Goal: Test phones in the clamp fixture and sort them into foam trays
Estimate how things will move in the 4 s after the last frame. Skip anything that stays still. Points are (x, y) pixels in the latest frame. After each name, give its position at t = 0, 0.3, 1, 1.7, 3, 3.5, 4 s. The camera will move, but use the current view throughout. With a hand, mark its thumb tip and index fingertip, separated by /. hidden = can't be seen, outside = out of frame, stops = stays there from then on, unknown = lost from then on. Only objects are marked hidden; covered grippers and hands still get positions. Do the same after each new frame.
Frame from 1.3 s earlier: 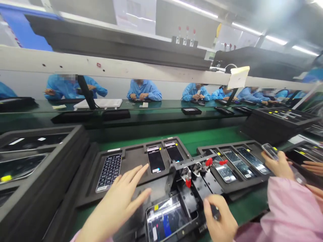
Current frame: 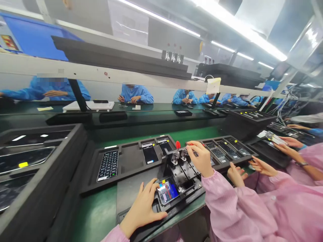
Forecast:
red toggle clamp lever: (192, 151) (187, 161) (186, 163) (186, 163) (186, 163) (186, 162) (189, 163)
left hand: (165, 214)/(161, 189) (163, 214)/(162, 187) (145, 148)/(146, 144) (150, 182)/(153, 167) (146, 151)/(146, 144) (143, 149)/(144, 141) (161, 219)/(158, 181)
right hand: (191, 148)/(189, 150) (190, 173)/(189, 161) (215, 152)/(212, 153) (197, 160)/(197, 160) (185, 161)/(186, 158) (184, 160)/(185, 158) (188, 159)/(190, 153)

